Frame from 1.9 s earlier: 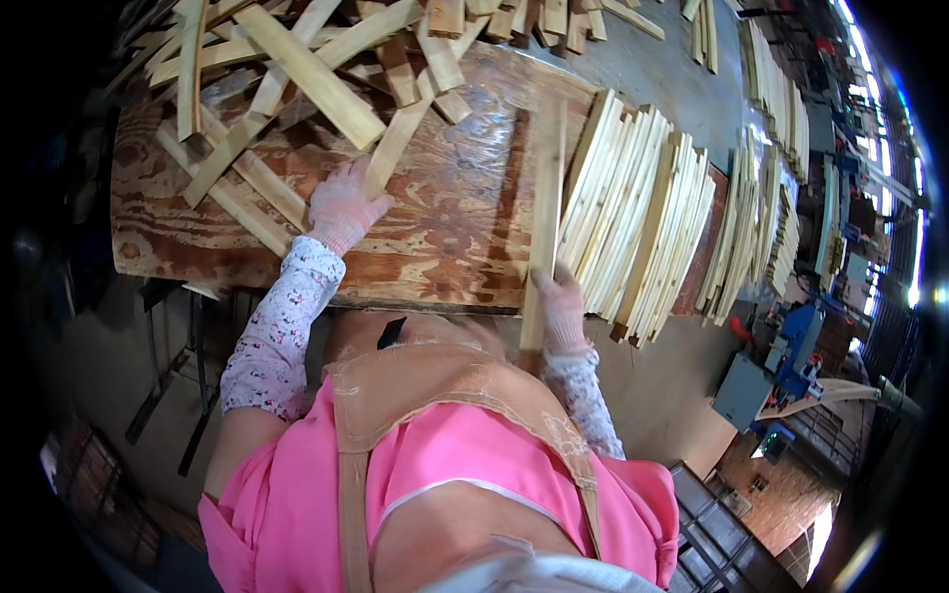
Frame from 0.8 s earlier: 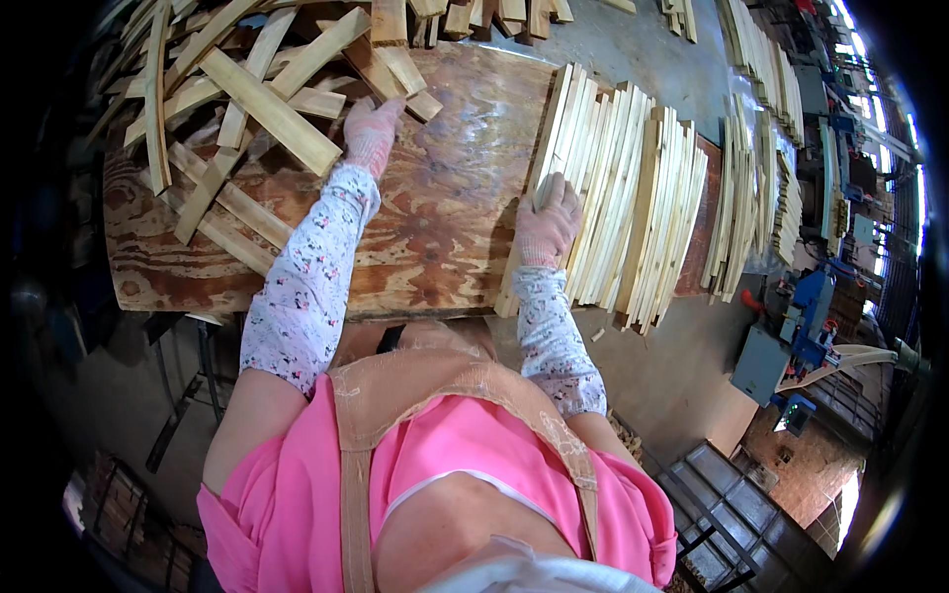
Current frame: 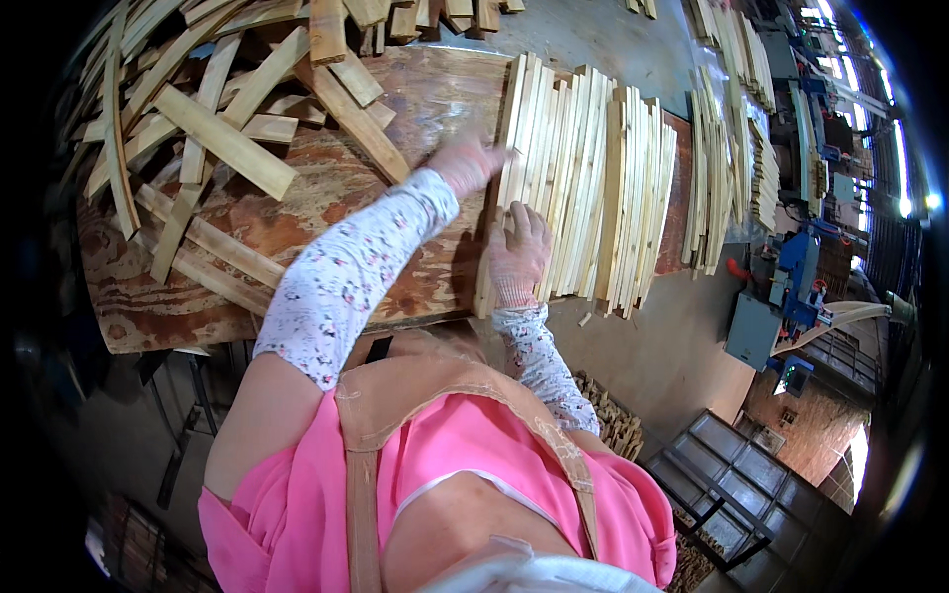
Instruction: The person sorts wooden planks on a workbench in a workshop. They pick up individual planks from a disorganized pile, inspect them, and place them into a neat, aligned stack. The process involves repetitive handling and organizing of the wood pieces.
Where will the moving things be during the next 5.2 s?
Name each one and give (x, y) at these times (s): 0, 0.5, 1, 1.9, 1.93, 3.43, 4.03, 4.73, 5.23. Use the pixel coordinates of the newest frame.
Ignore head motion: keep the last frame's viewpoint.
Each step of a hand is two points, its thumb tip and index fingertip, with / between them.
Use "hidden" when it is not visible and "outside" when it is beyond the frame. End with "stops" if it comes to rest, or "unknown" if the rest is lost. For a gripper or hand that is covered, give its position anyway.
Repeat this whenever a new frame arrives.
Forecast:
knotty wooden plank: (500, 181) (469, 177) (494, 176) (651, 224) (635, 218) (184, 314) hidden hidden hidden
brown wooden plank: (350, 116) (350, 116) (350, 116) (632, 226) (613, 219) (187, 303) hidden hidden hidden
pair of wooden planks: (205, 252) (205, 252) (205, 252) (205, 252) (205, 252) (205, 252) (284, 269) (477, 235) (497, 192)
left hand: (512, 154)/(483, 131) (463, 181)/(465, 178) (459, 179)/(462, 161) (721, 214)/(683, 129) (698, 198)/(656, 121) (185, 317)/(182, 317) (285, 347)/(285, 338) (462, 259)/(460, 246) (475, 244)/(477, 218)
right hand: (499, 226)/(519, 205) (531, 212)/(542, 191) (480, 204)/(499, 193) (603, 285)/(619, 236) (587, 288)/(607, 235) (260, 375)/(245, 347) (375, 336)/(370, 286) (482, 298)/(472, 277) (483, 247)/(506, 226)

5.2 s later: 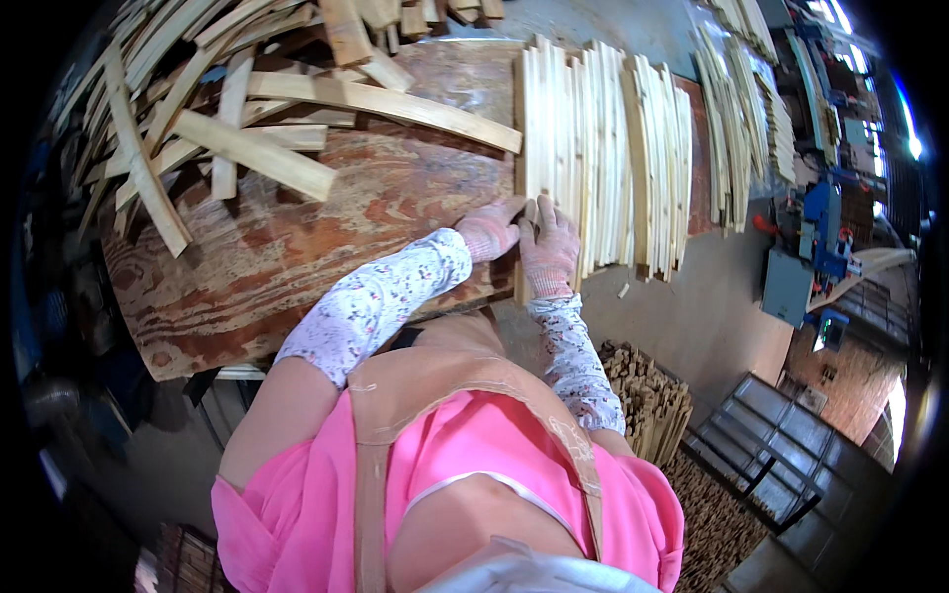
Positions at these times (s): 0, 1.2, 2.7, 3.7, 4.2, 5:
long curved plank: (389, 102) (553, 218) hidden hidden hidden hidden
wide yellowish plank: (254, 154) (280, 167) (490, 175) hidden hidden hidden
pale wooden plank: hidden hidden (447, 154) (509, 177) hidden hidden
whitish wooden plank: (230, 119) (230, 119) (230, 119) (325, 200) (469, 192) hidden
curved pale plank: (135, 151) (135, 151) (135, 151) (135, 151) (135, 151) (356, 131)
left hand: (517, 224)/(513, 199) (311, 180)/(335, 165) (447, 257)/(427, 232) (373, 275)/(345, 238) (249, 156)/(202, 138) (372, 212)/(365, 185)
right hand: (525, 226)/(544, 203) (599, 208)/(524, 181) (479, 161)/(509, 145) (493, 177)/(523, 147) (461, 209)/(487, 189) (374, 121)/(371, 116)

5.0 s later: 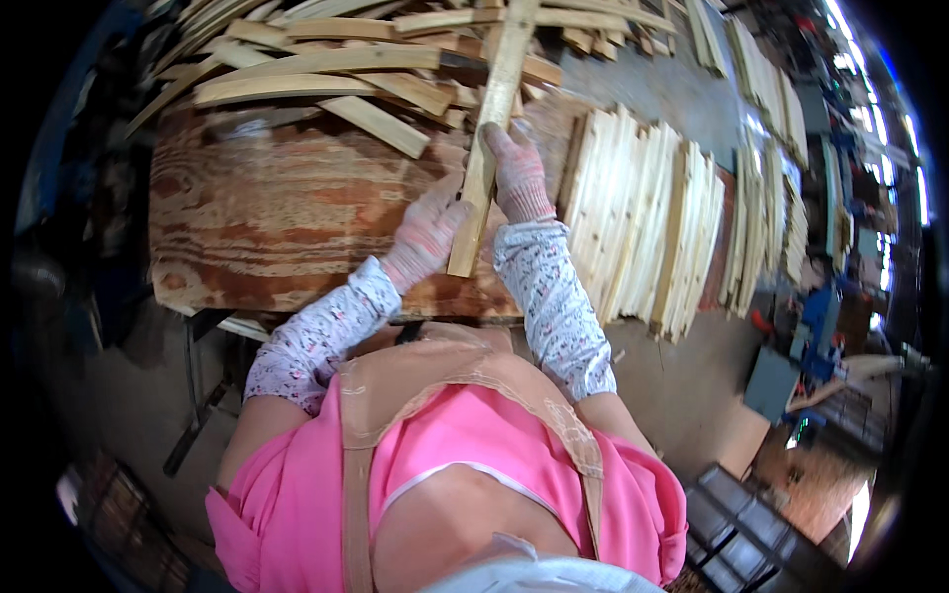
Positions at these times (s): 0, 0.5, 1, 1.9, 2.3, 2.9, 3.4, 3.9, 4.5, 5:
curved pale plank: (491, 133) (675, 195) (675, 216) (669, 241) (669, 241) (669, 241) hidden hidden hidden hidden
pale wooden plank: (319, 62) (319, 62) (324, 64) (572, 178) (559, 198) hidden hidden hidden hidden hidden
curved tan plank: (519, 16) (519, 16) (519, 16) (519, 16) (552, 61) (534, 169) (389, 142) (297, 214) stops
orange-brown plank: hidden hidden hidden hidden (339, 57) (335, 53) (248, 160) (239, 238) (224, 230) (224, 230)
pale wooden plank: hidden hidden hidden (296, 96) (296, 96) (296, 96) (296, 96) (296, 96) (294, 65) (545, 204)
left hand: (467, 207)/(461, 183) (425, 173)/(425, 162) (400, 61)/(427, 91) (477, 68)/(467, 44) (473, 120)/(471, 100) (418, 69)/(428, 76) (359, 236)/(360, 224) (289, 282)/(299, 275) (270, 241)/(245, 230) (396, 54)/(402, 18)
right hand: (492, 132)/(485, 127) (643, 229)/(652, 225) (661, 250)/(685, 243) (543, 226)/(566, 210) (545, 219)/(569, 203) (509, 195)/(506, 192) (414, 199)/(410, 207) (309, 158)/(302, 127) (314, 101)/(326, 86) (543, 191)/(552, 186)

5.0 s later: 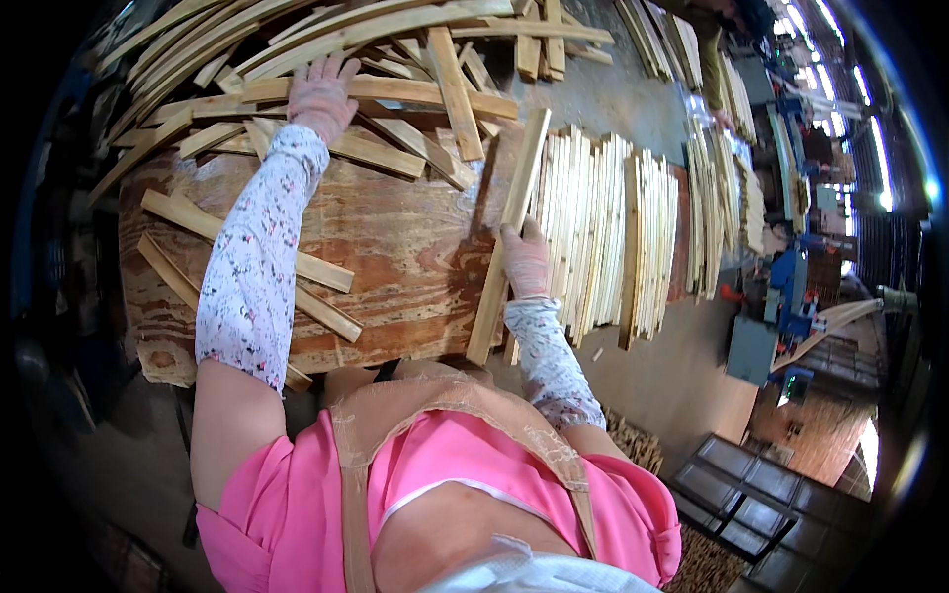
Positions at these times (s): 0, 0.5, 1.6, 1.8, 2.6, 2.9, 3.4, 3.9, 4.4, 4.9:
yellowish curved plank: (245, 240) (245, 240) (245, 240) (245, 240) (232, 256) (331, 220) (529, 234) (560, 263) (568, 240) (551, 285)
tan wooden plank: (378, 90) (395, 211) (442, 208) (470, 215) (505, 267) (505, 243) stops
left hand: (345, 105)/(347, 66) (395, 220)/(407, 237) (457, 261)/(450, 249) (414, 256)/(390, 234) (232, 265)/(239, 223) (317, 241)/(340, 194) (392, 196)/(414, 162) (369, 126)/(355, 103) (498, 314)/(497, 288) (479, 241)/(490, 218)
right hand: (505, 223)/(512, 215) (490, 223)/(514, 207) (478, 215)/(496, 200) (459, 205)/(466, 204) (496, 306)/(515, 285) (497, 273)/(522, 253) (518, 270)/(515, 262) (546, 296)/(543, 289) (532, 273)/(533, 260) (555, 309)/(559, 287)

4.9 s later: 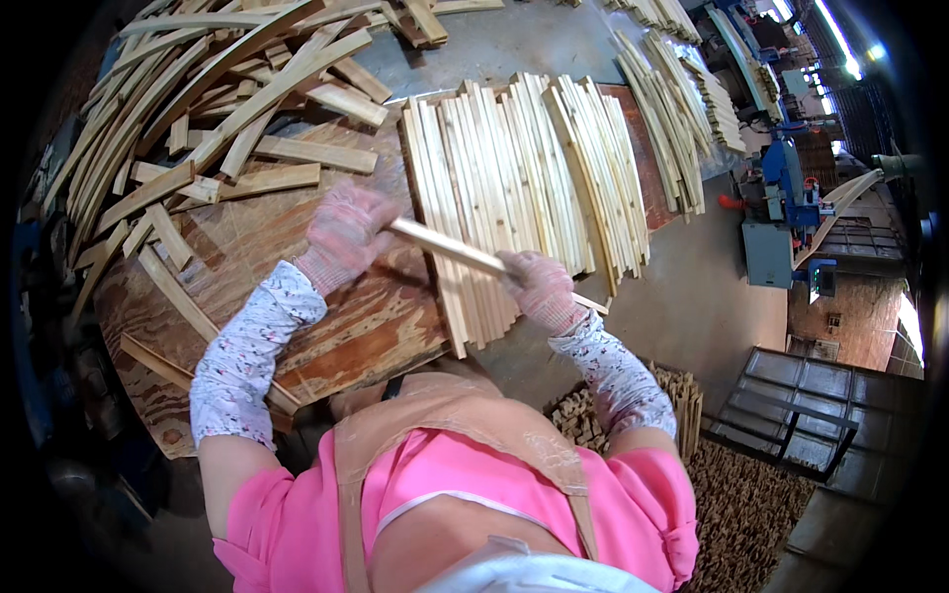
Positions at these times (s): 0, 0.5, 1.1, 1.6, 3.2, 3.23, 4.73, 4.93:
yellowish curved plank: (474, 258) (569, 173) (585, 181) hidden hidden hidden hidden hidden
brownish wooden plank: hidden hidden (478, 199) (567, 172) hidden hidden hidden hidden
small bunch of planks: hidden hidden hidden (530, 200) (508, 202) (511, 203) (555, 178) (555, 176)
left hand: (386, 238)/(391, 209) (429, 129)/(420, 112) (425, 137)/(414, 120) (434, 235)/(405, 214) (515, 91)/(498, 82) (514, 92)/(497, 84) (413, 259)/(398, 238) (433, 248)/(412, 226)
right hand: (505, 279)/(505, 253) (575, 201)/(593, 183) (470, 229)/(477, 208) (558, 173)/(573, 148) (572, 307)/(552, 310) (567, 307)/(548, 310) (561, 215)/(581, 188) (567, 214)/(589, 188)

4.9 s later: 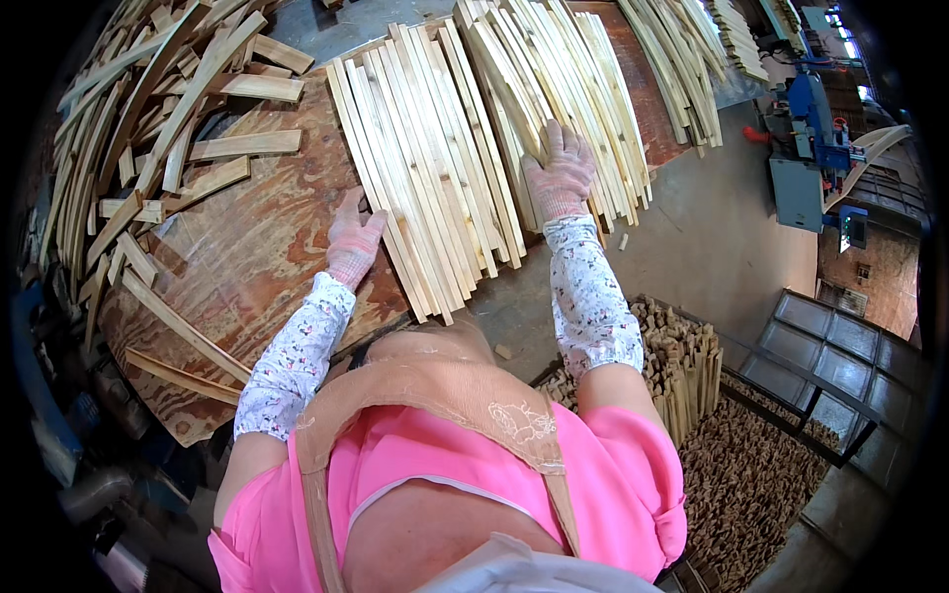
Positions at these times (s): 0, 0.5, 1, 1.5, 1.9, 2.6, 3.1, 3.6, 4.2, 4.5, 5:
small bunch of planks: (522, 111) (539, 125) (539, 125) (539, 125) (539, 125) (539, 125) (539, 125) hidden hidden hidden hidden
large bundle of aligned planks: (423, 166) (417, 162) (407, 186) outside (412, 135) (416, 198) (433, 157) (424, 147) (434, 146) stops
yellow-brown plank: hidden hidden hidden hidden hidden (386, 199) (409, 163) (404, 153) (408, 158) (387, 157) (478, 123)
left hand: (383, 213)/(362, 191) (358, 153)/(346, 138) (345, 168)/(331, 150) (242, 63)/(253, 37) (328, 117)/(314, 78) (368, 254)/(362, 216) (395, 220)/(385, 191) (395, 231)/(385, 205) (386, 220)/(381, 203) (382, 217)/(378, 201) (396, 207)/(395, 191)
right hand: (537, 155)/(560, 121) (435, 115)/(462, 91) (424, 124)/(440, 118) outside (531, 152)/(540, 73) (494, 241)/(495, 203) (483, 189)/(511, 165) (376, 54)/(376, 35) (365, 26)/(380, 16) (339, 43)/(344, 20) (467, 74)/(442, 84)

